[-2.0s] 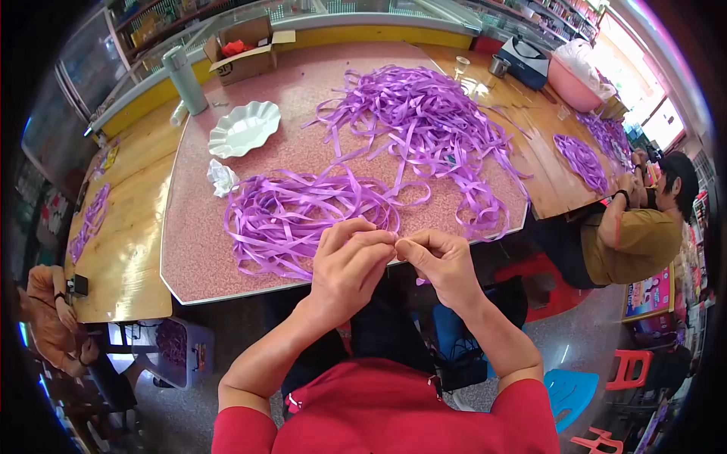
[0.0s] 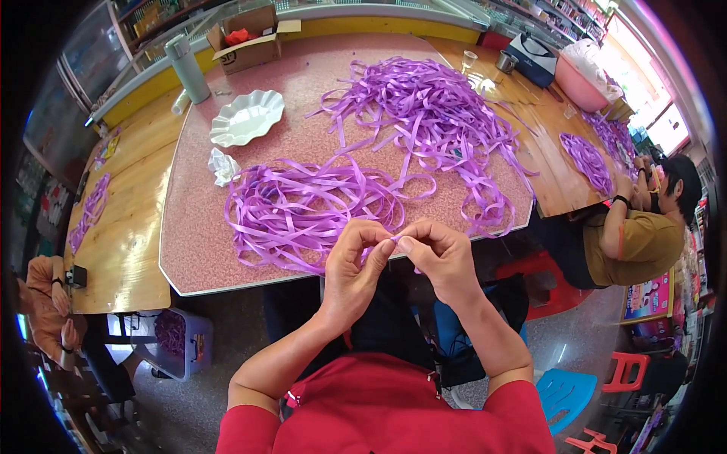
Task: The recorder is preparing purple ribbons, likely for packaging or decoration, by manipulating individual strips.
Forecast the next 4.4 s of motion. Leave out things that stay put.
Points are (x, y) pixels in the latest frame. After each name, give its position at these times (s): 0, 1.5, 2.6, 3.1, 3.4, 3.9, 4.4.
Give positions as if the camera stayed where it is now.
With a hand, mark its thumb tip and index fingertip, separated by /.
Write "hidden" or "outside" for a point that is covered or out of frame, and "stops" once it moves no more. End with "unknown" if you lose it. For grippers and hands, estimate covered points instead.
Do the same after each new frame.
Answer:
purple ribbon with end clasps: (394, 238) (400, 234) (403, 247) (403, 251) (405, 255) (371, 308) (466, 222)
left hand: (389, 244)/(387, 240) (386, 240)/(393, 233) (393, 251)/(392, 245) (392, 258)/(390, 243) (397, 269)/(399, 254) (356, 313)/(353, 310) (461, 247)/(470, 229)
right hand: (403, 242)/(400, 239) (412, 231)/(404, 234) (412, 250)/(408, 246) (415, 255)/(411, 250) (416, 259)/(415, 256) (385, 305)/(389, 299) (524, 180)/(503, 177)

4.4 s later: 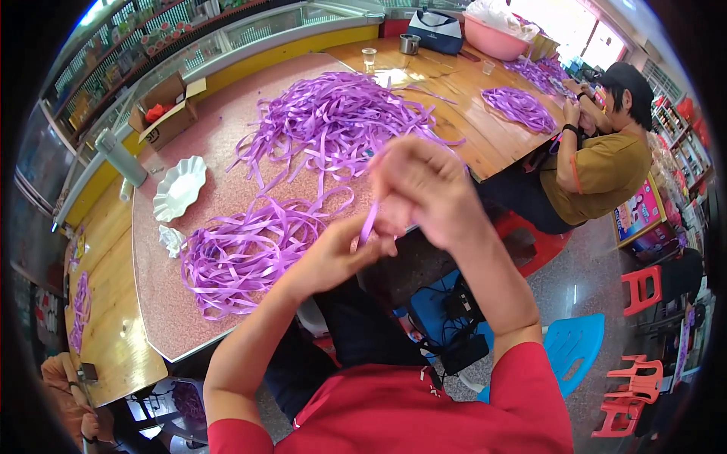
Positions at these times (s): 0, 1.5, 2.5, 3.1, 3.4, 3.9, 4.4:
purple ribbon with end clasps: (369, 224) (292, 256) (292, 277) (297, 280) (291, 282) (299, 277) (300, 285)
left hand: (384, 246)/(391, 225) (241, 301)/(242, 302) (280, 272)/(299, 296) (293, 299)/(287, 297) (285, 302)/(276, 299) (299, 294)/(295, 288) (283, 274)/(292, 279)
right hand: (398, 163)/(376, 169) (337, 194)/(326, 168) (298, 283)/(291, 277) (307, 271)/(298, 262) (306, 279)/(302, 273) (304, 274)/(300, 275) (308, 286)/(300, 279)

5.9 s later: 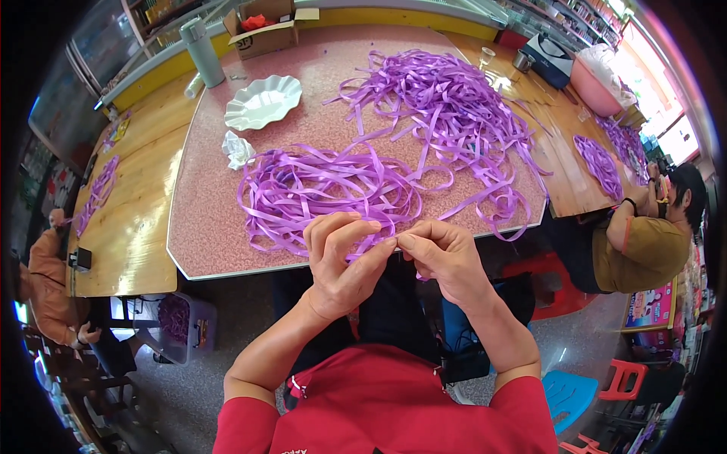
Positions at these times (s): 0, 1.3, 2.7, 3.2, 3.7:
purple ribbon with end clasps: (392, 238) (393, 239) (370, 294) (380, 257) (344, 256)
left hand: (382, 248)/(389, 243) (384, 246)/(381, 238) (354, 297)/(345, 297) (319, 258)/(315, 271) (296, 260)/(310, 277)
right hand: (408, 237)/(399, 240) (403, 248)/(401, 239) (389, 291)/(391, 288) (431, 236)/(426, 218) (389, 259)/(395, 245)

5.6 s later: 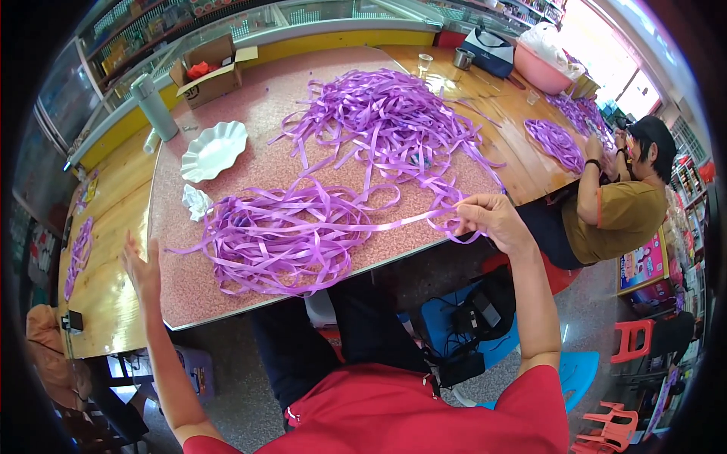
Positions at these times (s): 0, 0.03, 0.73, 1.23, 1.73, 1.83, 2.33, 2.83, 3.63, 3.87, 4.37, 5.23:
purple ribbon with end clasps: (381, 227) (384, 229) (387, 254) (382, 255) (375, 253) (388, 265) (370, 227) (405, 309) (386, 299) (381, 311) (377, 306) (375, 320)
left hand: (149, 241)/(144, 238) (152, 235)/(141, 229) (416, 263)/(443, 254) (409, 267)/(437, 257) (388, 256)/(417, 244) (353, 241)/(382, 225) (201, 208)/(218, 191) (289, 241)/(313, 229) (379, 285)/(385, 272) (376, 285)/(375, 272) (358, 279)/(359, 271) (362, 282)/(363, 278)
right hand: (465, 206)/(459, 209) (464, 210)/(457, 215) (425, 298)/(428, 278) (419, 285)/(423, 271) (426, 296)/(425, 287) (453, 299)/(448, 291) (568, 251)/(565, 243) (526, 240)/(520, 228) (381, 272)/(379, 258) (380, 272)/(379, 258) (385, 280)/(380, 264) (382, 281)/(378, 270)

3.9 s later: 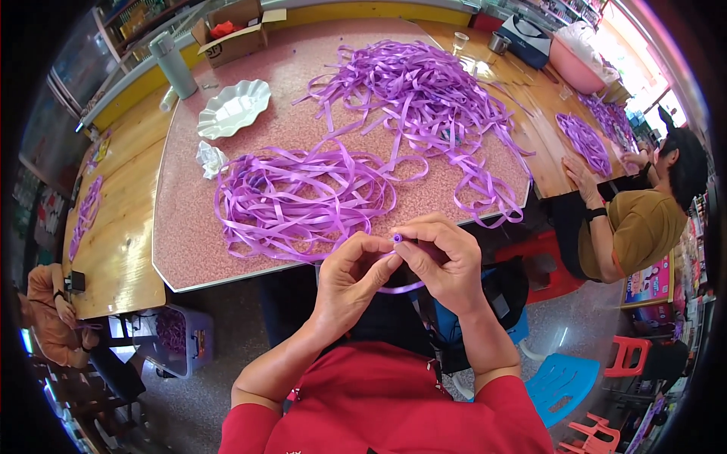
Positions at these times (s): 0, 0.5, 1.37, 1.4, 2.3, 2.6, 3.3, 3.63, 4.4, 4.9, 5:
purple ribbon with end clasps: (398, 289) (394, 284) (391, 298) (391, 297) (389, 309) (397, 273) (400, 261) (399, 266) (392, 274) (392, 292) (395, 290)
left hand: (394, 261)/(395, 247) (376, 253)/(378, 244) (381, 256)/(383, 252) (382, 256)/(383, 252) (394, 279)/(393, 268) (394, 276)/(393, 271) (392, 261)/(392, 261) (399, 260)/(397, 245) (398, 281)/(387, 268) (397, 299)/(388, 289) (398, 305)/(391, 293)
right hand: (400, 247)/(402, 232) (405, 256)/(402, 239) (403, 257)/(400, 245) (403, 257)/(400, 244) (409, 270)/(406, 257) (412, 275)/(409, 265) (409, 258)/(405, 250) (409, 254)/(408, 244) (404, 274)/(403, 259) (396, 298)/(398, 284) (394, 305)/(400, 290)

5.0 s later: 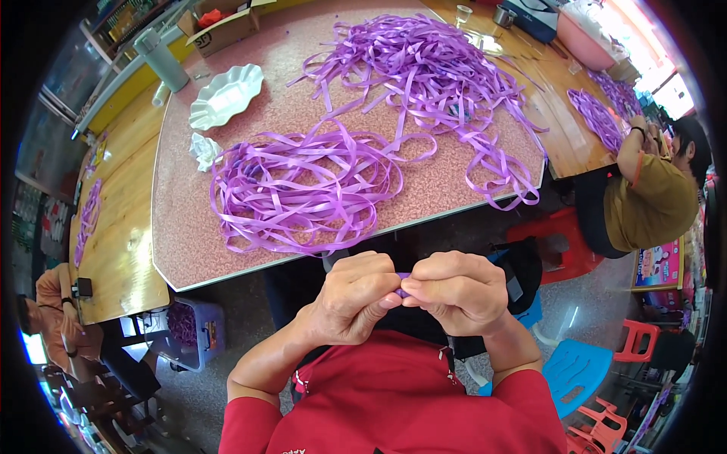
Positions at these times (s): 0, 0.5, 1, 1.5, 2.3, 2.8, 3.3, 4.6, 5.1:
purple ribbon with end clasps: (403, 285) (397, 245) hidden hidden hidden hidden hidden hidden hidden
purple ribbon strip: hidden hidden hidden hidden (541, 45) (506, 59) (436, 134) (388, 222) (407, 211)
left hand: (407, 301)/(399, 288) (371, 250)/(376, 238) (233, 158)/(221, 134) (357, 220)/(360, 182) (380, 234)/(385, 207) (394, 217)/(400, 181) (399, 166)/(408, 183) (371, 312)/(361, 317) (380, 237)/(386, 228)
right hand: (402, 302)/(409, 286) (418, 254)/(412, 223) (508, 134)/(506, 124) (485, 90)/(486, 85) (582, 13)/(575, 12) (508, 52)/(494, 56) (469, 123)/(467, 116) (484, 70)/(490, 87) (515, 102)/(501, 78)

